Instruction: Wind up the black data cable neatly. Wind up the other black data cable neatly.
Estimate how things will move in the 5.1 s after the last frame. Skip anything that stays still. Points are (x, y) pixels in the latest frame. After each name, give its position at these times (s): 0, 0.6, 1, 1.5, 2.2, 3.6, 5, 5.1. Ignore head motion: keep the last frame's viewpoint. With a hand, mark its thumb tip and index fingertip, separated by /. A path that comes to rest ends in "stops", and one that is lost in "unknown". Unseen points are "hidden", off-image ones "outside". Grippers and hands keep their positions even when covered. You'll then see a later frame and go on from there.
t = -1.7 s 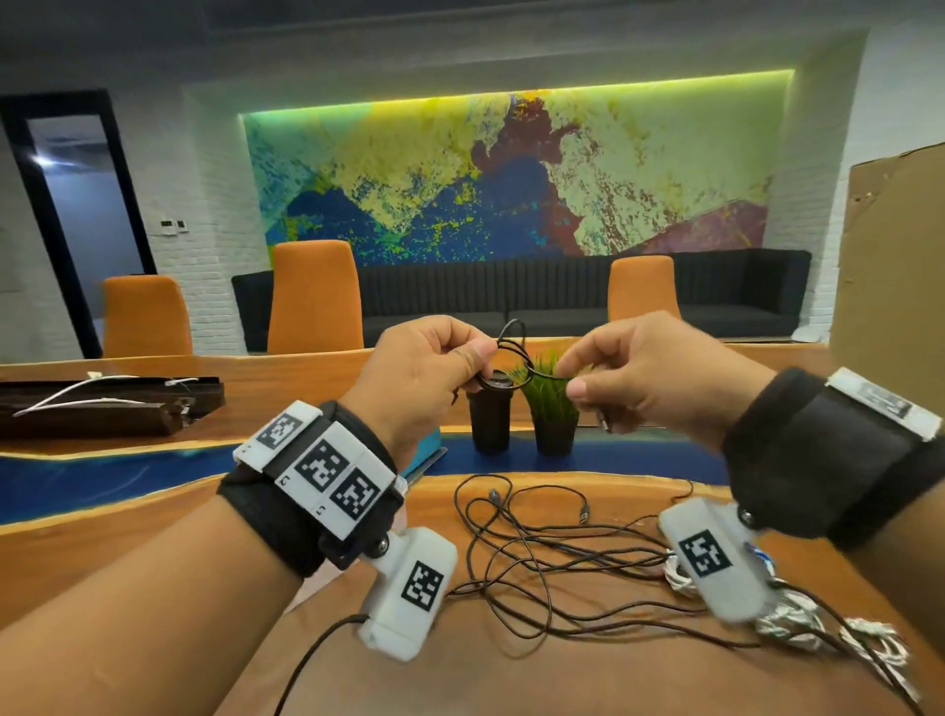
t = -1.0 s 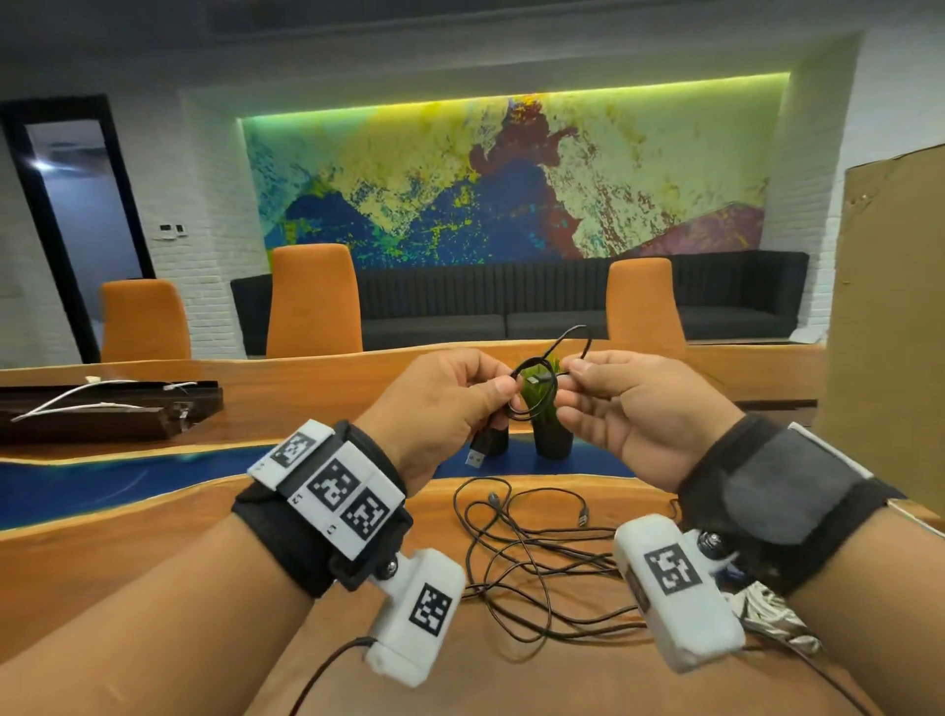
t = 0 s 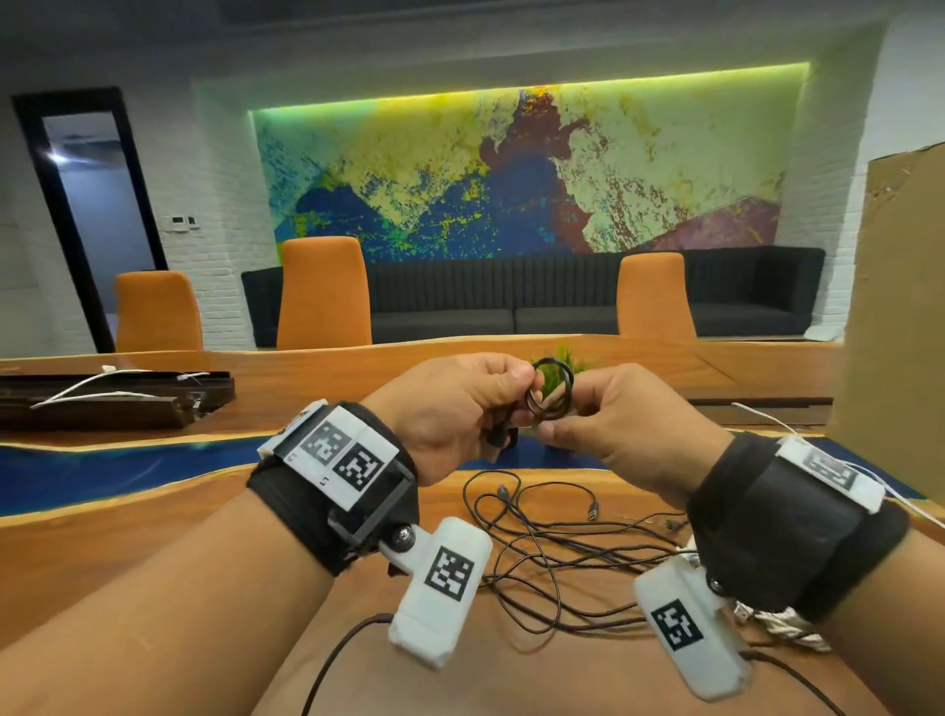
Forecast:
short black USB cable: (548, 390) (546, 414) (537, 408) (548, 421) (553, 412) (568, 412) (716, 526) (716, 526)
left hand: (528, 372)/(542, 391) (537, 386)/(538, 359) (533, 367)/(534, 339) (550, 379)/(554, 380) (542, 383)/(535, 392) (567, 434)/(554, 414) (457, 601)/(440, 592) (460, 594)/(439, 593)
right hand: (535, 426)/(530, 426) (566, 384)/(558, 386) (543, 408)/(554, 399) (563, 392)/(559, 393) (557, 397)/(566, 395) (587, 417)/(587, 412) (681, 508)/(694, 513) (634, 526)/(645, 532)

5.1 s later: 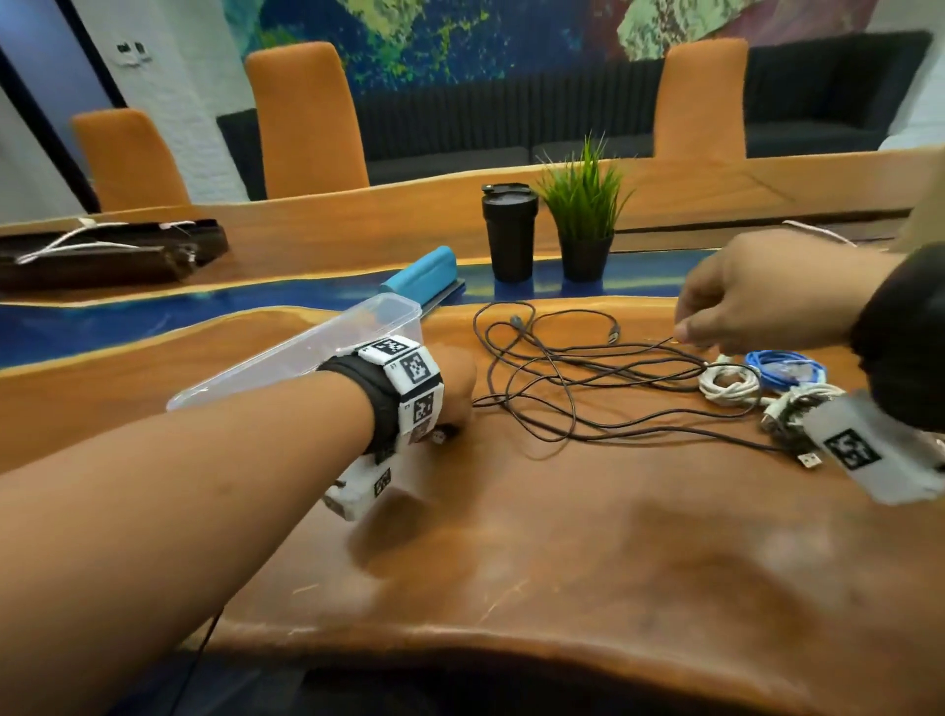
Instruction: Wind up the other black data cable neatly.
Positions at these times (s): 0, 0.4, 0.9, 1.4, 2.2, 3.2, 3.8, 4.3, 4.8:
black USB data cable: (576, 387) (532, 312) (504, 226) outside outside outside outside outside (507, 28)
left hand: (472, 412)/(450, 411) (488, 221)/(471, 234) (515, 41)/(514, 51) outside outside outside outside/(540, 17) outside outside/(522, 9)
right hand: (666, 331)/(678, 337) (539, 305)/(537, 260) (508, 168)/(507, 188) outside outside/(497, 19) outside outside (512, 131)/(476, 149) outside

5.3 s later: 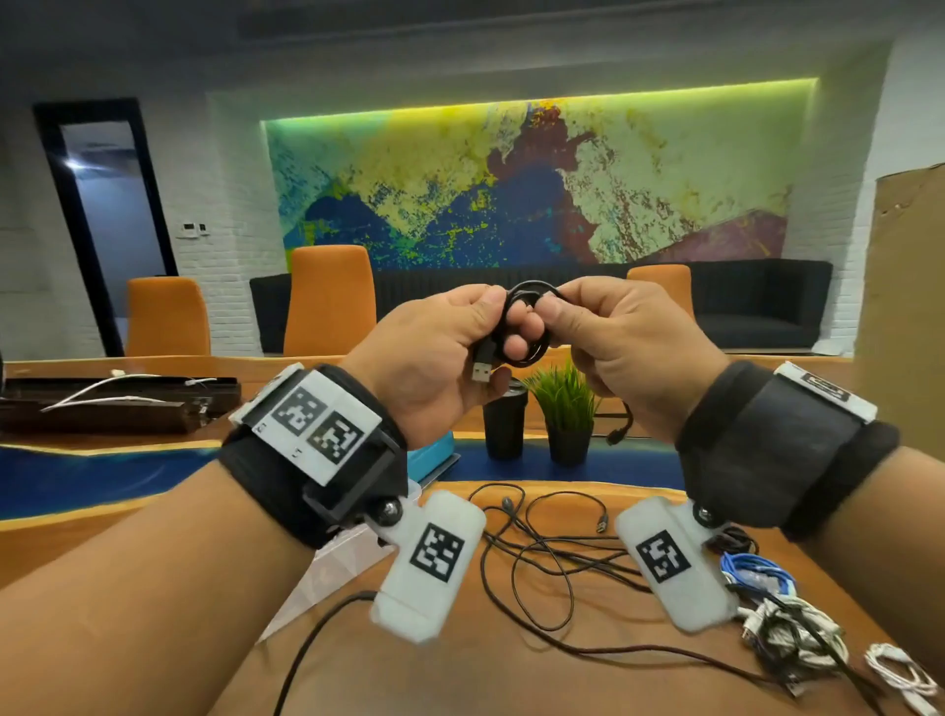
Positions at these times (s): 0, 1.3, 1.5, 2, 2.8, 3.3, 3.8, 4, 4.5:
black USB data cable: (523, 323) (498, 385) (515, 389) (537, 392) (523, 408) (530, 391) (535, 396) (535, 397) (493, 369)
left hand: (503, 293)/(525, 311) (478, 375)/(493, 384) (493, 379)/(508, 392) (516, 387)/(534, 395) (506, 399)/(515, 421) (509, 380)/(524, 402) (513, 385)/(531, 407) (514, 383)/(530, 405) (469, 368)/(493, 381)
right hand: (546, 303)/(532, 317) (568, 399)/(552, 395) (573, 409)/(562, 407) (563, 395)/(543, 387) (627, 338)/(616, 338) (568, 408)/(562, 410) (568, 390)/(560, 382) (557, 394)/(540, 389) (523, 414)/(513, 394)

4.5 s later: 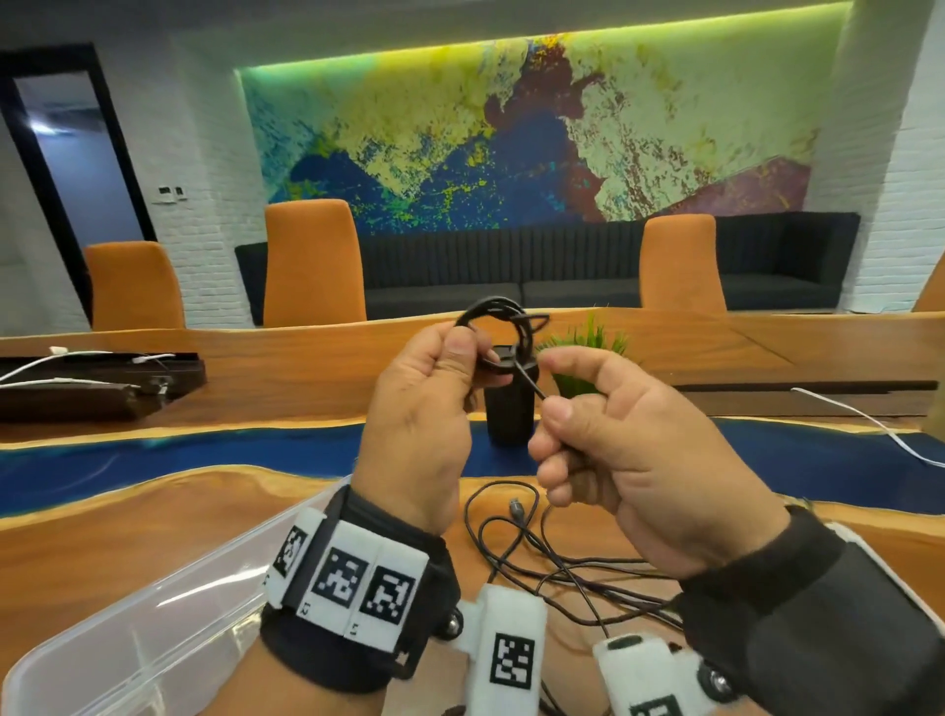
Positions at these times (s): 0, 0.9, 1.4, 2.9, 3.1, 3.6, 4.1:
black USB data cable: (496, 335) (566, 386) (559, 392) (597, 451) (590, 459) (589, 424) (607, 420)
left hand: (458, 333)/(495, 353) (535, 363)/(565, 366) (531, 369)/(563, 393) (588, 424)/(607, 407) (581, 434)/(593, 441) (570, 392)/(581, 385) (585, 381)/(578, 380)
right hand: (547, 408)/(529, 374) (602, 399)/(578, 373) (575, 392)/(580, 360) (608, 397)/(610, 431) (607, 393)/(614, 422) (586, 397)/(572, 395) (615, 393)/(614, 401)

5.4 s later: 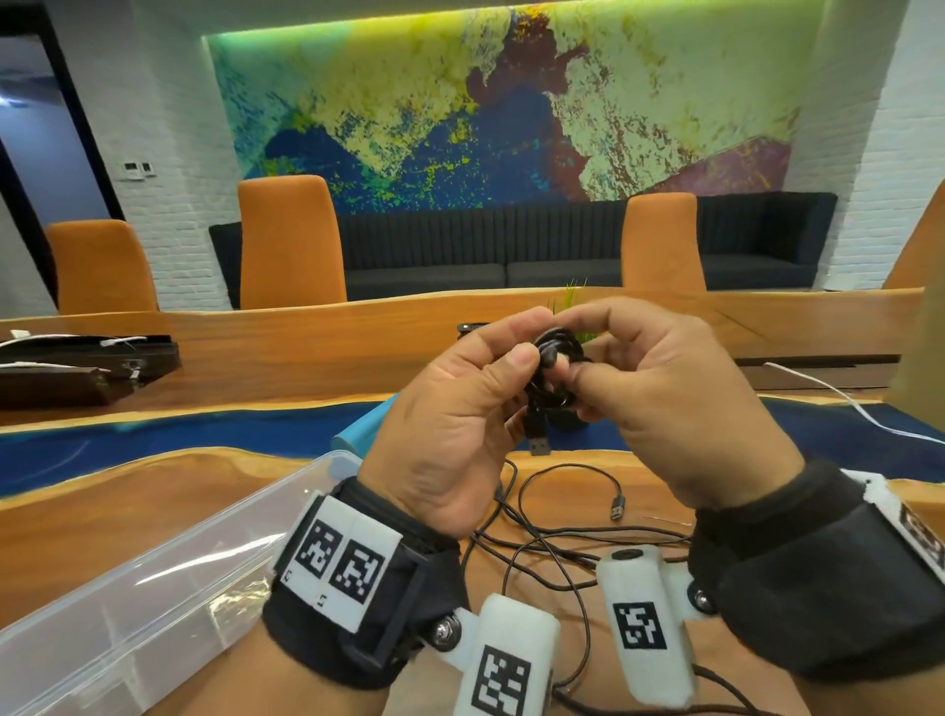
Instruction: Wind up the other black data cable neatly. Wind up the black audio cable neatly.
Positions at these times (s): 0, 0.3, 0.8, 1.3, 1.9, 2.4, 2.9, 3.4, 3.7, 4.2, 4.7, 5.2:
black USB data cable: (552, 376) (554, 372) (554, 368) (560, 389) (639, 383) (911, 525) (930, 582) (871, 614) stops
long thin black cable: (558, 543) (558, 543) (558, 543) (558, 543) (558, 543) (558, 543) (558, 543) (558, 543) (527, 568) (492, 537) (615, 514) hidden
left hand: (530, 357)/(553, 321) (516, 342)/(532, 326) (535, 357)/(539, 325) (533, 370)/(542, 348) (550, 400)/(545, 408) (652, 609)/(630, 545) (603, 693)/(607, 626) (540, 543)/(545, 520) (518, 545)/(527, 524) (497, 422)/(499, 447) (612, 246)/(626, 258) (382, 22)/(482, 8)
right hand: (558, 360)/(539, 327) (538, 364)/(525, 301) (564, 347)/(538, 340) (569, 357)/(550, 360) (644, 356)/(642, 361) (898, 499)/(894, 501) (927, 563)/(916, 564) (772, 465)/(781, 470) (605, 527)/(621, 506) (597, 370)/(589, 374) (593, 262)/(633, 280) (673, 147)/(614, 186)

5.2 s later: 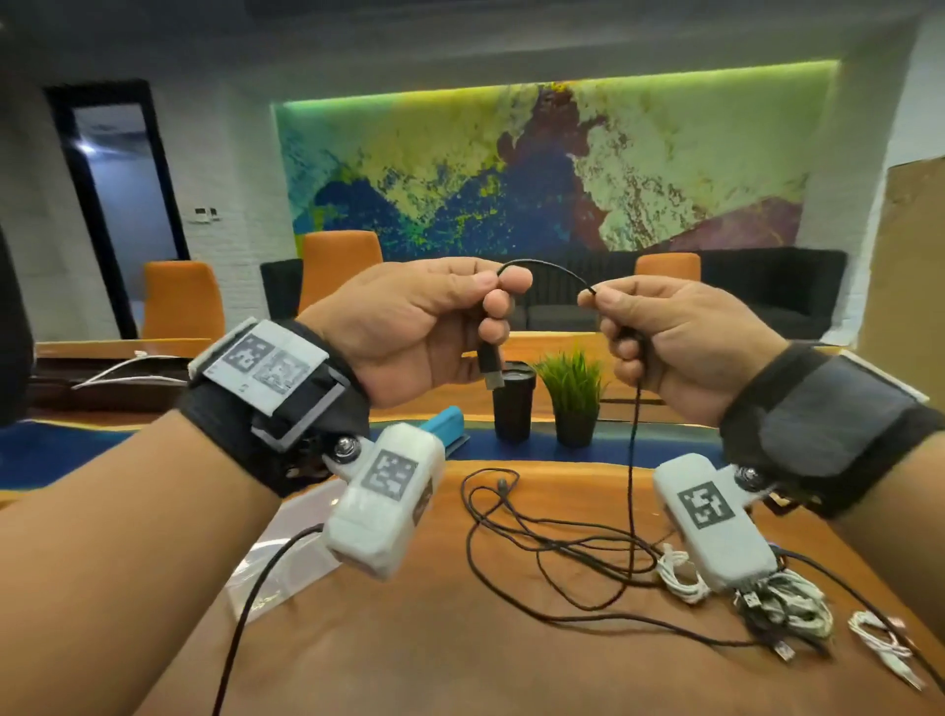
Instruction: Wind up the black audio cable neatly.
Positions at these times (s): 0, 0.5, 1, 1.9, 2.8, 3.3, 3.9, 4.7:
long thin black cable: (594, 295) (527, 303) (515, 300) (530, 300) (536, 323) (532, 315) (534, 376) (569, 351)
left hand: (500, 277)/(529, 281) (516, 303)/(536, 316) (515, 286)/(539, 296) (517, 306)/(533, 329) (525, 299)/(547, 309) (529, 312)/(516, 333) (478, 303)/(473, 330) (539, 331)/(543, 360)
right hand: (599, 296)/(578, 308) (547, 292)/(542, 303) (521, 336)/(531, 362) (544, 293)/(543, 305) (565, 287)/(558, 299) (534, 337)/(529, 350) (563, 462)/(564, 469) (571, 324)/(563, 320)

